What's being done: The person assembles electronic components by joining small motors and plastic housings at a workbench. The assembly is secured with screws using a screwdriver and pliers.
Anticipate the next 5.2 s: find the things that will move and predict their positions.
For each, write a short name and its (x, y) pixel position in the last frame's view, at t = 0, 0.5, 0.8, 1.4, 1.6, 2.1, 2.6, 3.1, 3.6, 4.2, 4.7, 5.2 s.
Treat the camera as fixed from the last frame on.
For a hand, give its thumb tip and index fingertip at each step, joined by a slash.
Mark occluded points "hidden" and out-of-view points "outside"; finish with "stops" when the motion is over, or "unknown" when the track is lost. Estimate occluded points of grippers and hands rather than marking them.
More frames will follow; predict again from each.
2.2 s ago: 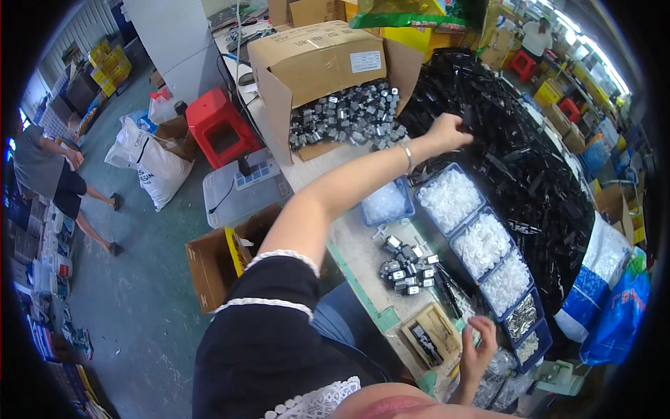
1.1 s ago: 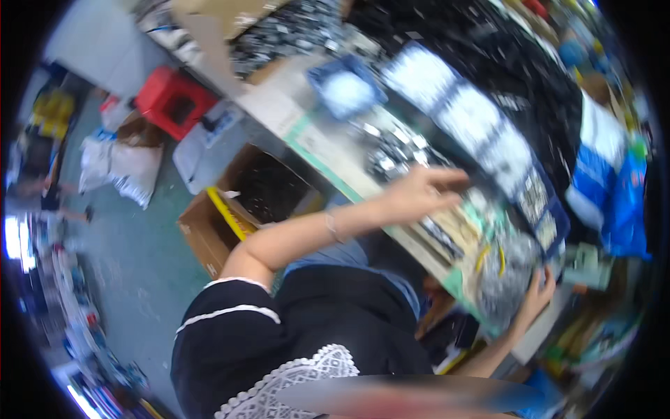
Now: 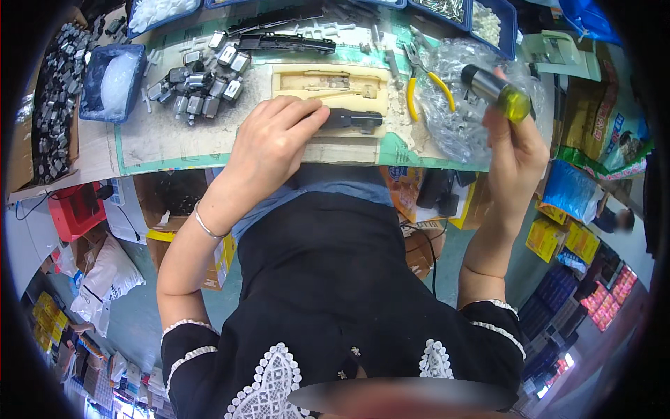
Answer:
small mallet with yellow and black head: (496, 92) (424, 107) (419, 121) (368, 132) (425, 118) (412, 89) (325, 105) (292, 84) (511, 86) (505, 98) stops
yellow-handled pliers: (423, 80) (423, 80) (423, 80) (423, 80) (423, 80) (423, 80) (423, 80) (423, 80) (423, 80) (424, 84) (384, 117) (356, 125)
black plastic housing cover: (337, 117) (335, 115) (335, 115) (335, 115) (335, 115) (335, 115) (335, 115) (335, 115) (347, 116) (289, 110) (285, 113) (312, 100)
black plastic housing base: (341, 121) (341, 121) (341, 121) (341, 121) (341, 121) (341, 121) (343, 122) (346, 123) (348, 124) (283, 113) (282, 119) (310, 105)
left hand: (302, 133)/(320, 114) (319, 128)/(320, 116) (319, 126)/(321, 114) (321, 127)/(326, 108) (320, 128)/(325, 109) (328, 166)/(329, 153) (332, 173)/(328, 162) (330, 170)/(332, 160) (340, 131)/(339, 104) (280, 80)/(307, 70) (312, 106)/(310, 78) (308, 106)/(313, 79)
right hand: (485, 108)/(487, 85) (411, 124)/(411, 95) (406, 133)/(415, 93) (381, 141)/(378, 113) (416, 129)/(414, 108) (406, 107)/(409, 113) (334, 121)/(330, 103) (317, 97)/(315, 74) (505, 89)/(510, 89) (431, 99)/(441, 106) (379, 156)/(396, 158) (350, 164)/(362, 164)

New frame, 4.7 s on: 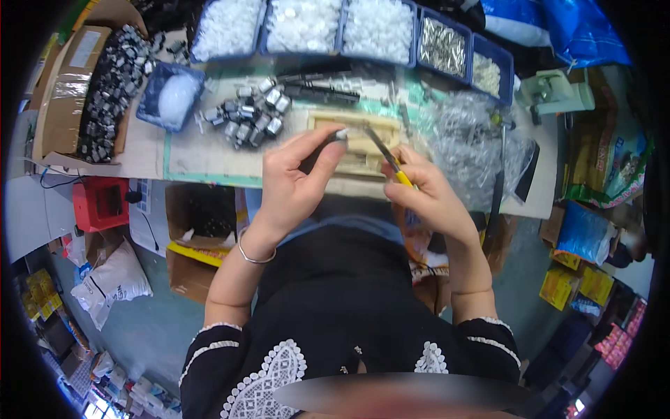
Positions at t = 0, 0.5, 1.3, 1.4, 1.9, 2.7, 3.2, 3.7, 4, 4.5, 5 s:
yellow-handled pliers: (392, 160) (371, 166) (452, 146) (442, 144) stops
black plastic housing cover: (317, 153) (338, 145) (212, 198) hidden hidden hidden hidden hidden hidden hidden hidden
black plastic housing base: (315, 157) (337, 148) hidden hidden hidden hidden hidden hidden hidden hidden hidden
black plastic housing base: (322, 94) (322, 94) (322, 94) (322, 94) (336, 153) (347, 160) (349, 163) (355, 159) stops
small white plastic gear: hidden hidden hidden hidden hidden hidden hidden hidden hidden (358, 55) (376, 98)
thin metal pin: hidden hidden hidden hidden hidden hidden hidden hidden hidden (425, 54) (386, 100)
left hand: (338, 148)/(338, 127) (335, 149)/(340, 128) (233, 222)/(227, 205) (256, 223)/(253, 210) (276, 139)/(277, 121) (322, 154)/(321, 152) (323, 157)/(313, 155) (337, 17)/(338, 11) (344, 10)/(341, 8) (351, 49)/(351, 40) (358, 100)/(359, 87)
right hand: (387, 191)/(401, 195) (364, 196)/(374, 199) (387, 133)/(389, 123) (353, 116)/(351, 107) (366, 160)/(365, 155) (374, 177)/(375, 177) (374, 184)/(372, 182) (435, 52)/(436, 40) (432, 48)/(435, 48) (428, 45)/(435, 53) (391, 105)/(411, 120)

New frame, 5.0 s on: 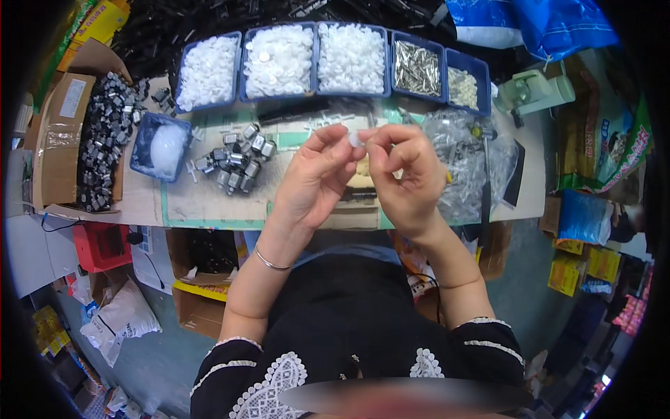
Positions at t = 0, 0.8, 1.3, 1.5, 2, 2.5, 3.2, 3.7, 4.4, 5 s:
small white plastic gear: (355, 138) (339, 214) (327, 198) stops
thin metal pin: (364, 142) (343, 215) (330, 199) hidden hidden hidden hidden hidden hidden hidden
small white plastic gear: hidden hidden hidden hidden hidden (275, 79) (344, 157) (344, 165) (318, 170) (283, 88)
left hand: (338, 143)/(338, 129) (332, 235)/(335, 230) (322, 216)/(324, 204) (330, 212)/(326, 205) (279, 95)/(275, 85) (279, 80)/(276, 79) (339, 170)/(335, 150) (343, 175)/(338, 151) (315, 172)/(315, 161) (287, 91)/(279, 85)
right hand: (369, 147)/(389, 160) (350, 217)/(356, 213) (343, 199)/(341, 193) (379, 126)/(381, 118) (411, 77)/(413, 77) (418, 70)/(422, 70) (354, 171)/(370, 169) (350, 175)/(358, 173) (382, 145)/(384, 137) (419, 67)/(424, 68)

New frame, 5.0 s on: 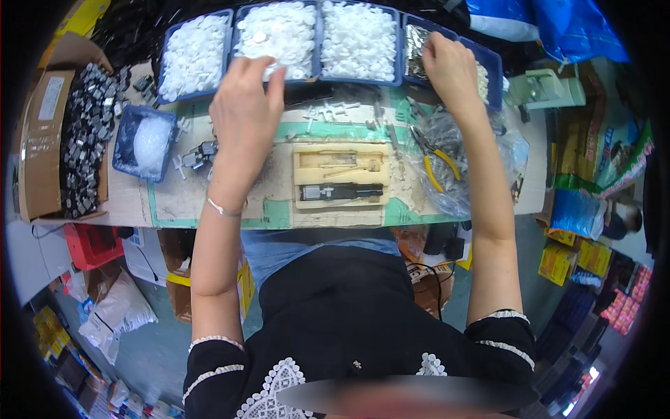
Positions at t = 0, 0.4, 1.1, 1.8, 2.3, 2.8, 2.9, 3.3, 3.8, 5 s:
small white plastic gear: hidden hidden (262, 46) (338, 145) (331, 167) (333, 216) (333, 218) (346, 197) (336, 193) hidden
thin metal pin: hidden hidden hidden (349, 152) (340, 173) (338, 219) (337, 219) (347, 199) (337, 193) hidden
left hand: (279, 73)/(270, 66) (259, 50)/(253, 50) (268, 50)/(263, 45) (329, 154)/(328, 143) (325, 178)/(324, 165) (329, 225)/(332, 220) (330, 226)/(334, 221) (333, 218)/(334, 211) (339, 225)/(338, 203) (274, 132)/(272, 122)
right hand: (425, 49)/(430, 50) (386, 80)/(389, 82) (351, 130)/(356, 126) (353, 166)/(356, 162) (346, 182)/(348, 176) (347, 226)/(346, 213) (347, 228)/(347, 215) (354, 206)/(352, 199) (345, 203)/(343, 193) (334, 180)/(332, 164)

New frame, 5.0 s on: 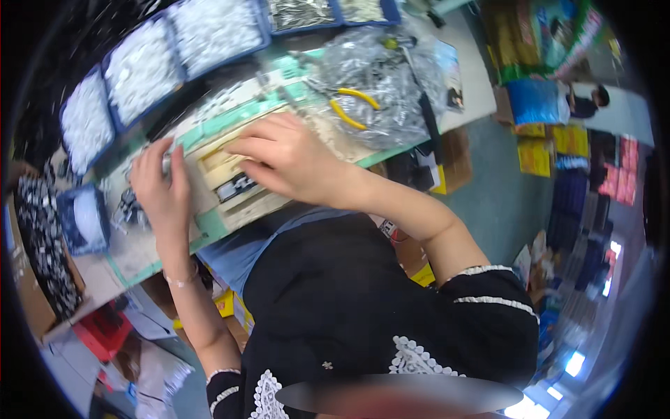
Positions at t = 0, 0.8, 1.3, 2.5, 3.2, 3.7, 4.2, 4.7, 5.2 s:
white plastic plunger: hidden hidden hidden hidden hidden (119, 154) (147, 192) (85, 235) (96, 213)
left hand: (176, 148)/(170, 140) (211, 222)/(209, 204) (248, 215)/(237, 183) (265, 211)/(260, 184) (130, 153)/(129, 152) (119, 161)/(114, 141) (143, 207)/(136, 197) (84, 243)/(79, 234) (94, 222)/(92, 215)
right hand: (245, 168)/(234, 153) (243, 226)/(227, 216) (268, 193)/(264, 187) (277, 175)/(266, 168) (295, 91)/(297, 80) (302, 81)/(301, 70) (379, 64)/(381, 59) (396, 64)/(396, 57) (411, 57)/(411, 50)

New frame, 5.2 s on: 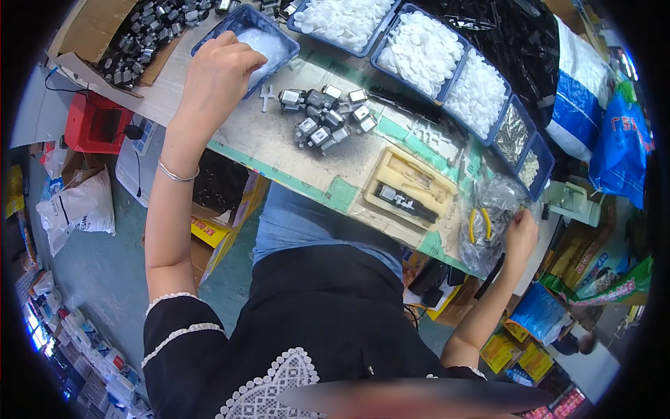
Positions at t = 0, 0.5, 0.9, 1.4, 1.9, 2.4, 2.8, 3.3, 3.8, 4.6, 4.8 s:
white plastic plunger: (262, 63) (271, 61) (383, 148) (406, 176) (406, 204) (406, 203) (407, 201) (406, 203) hidden hidden hidden
gray plastic cylinder: hidden (510, 201) (451, 182) (432, 188) (417, 208) (418, 210) (417, 207) (418, 209) (422, 205) hidden hidden
left hand: (249, 64)/(257, 59) (257, 59)/(264, 49) (367, 140)/(373, 130) (395, 163)/(398, 155) (392, 209)/(402, 188) (387, 214)/(400, 203) (387, 212)/(402, 198) (389, 213)/(402, 200) (397, 206)/(406, 195) (404, 307)/(405, 304) (400, 309)/(401, 304)
right hand: (516, 219)/(520, 216) (499, 205)/(505, 193) (439, 193)/(448, 173) (423, 207)/(437, 185) (411, 232)/(426, 211) (419, 230)/(430, 218) (415, 228)/(424, 213) (426, 226)/(431, 216) (431, 219)/(440, 210) (448, 203)/(451, 194) (445, 198)/(448, 190)

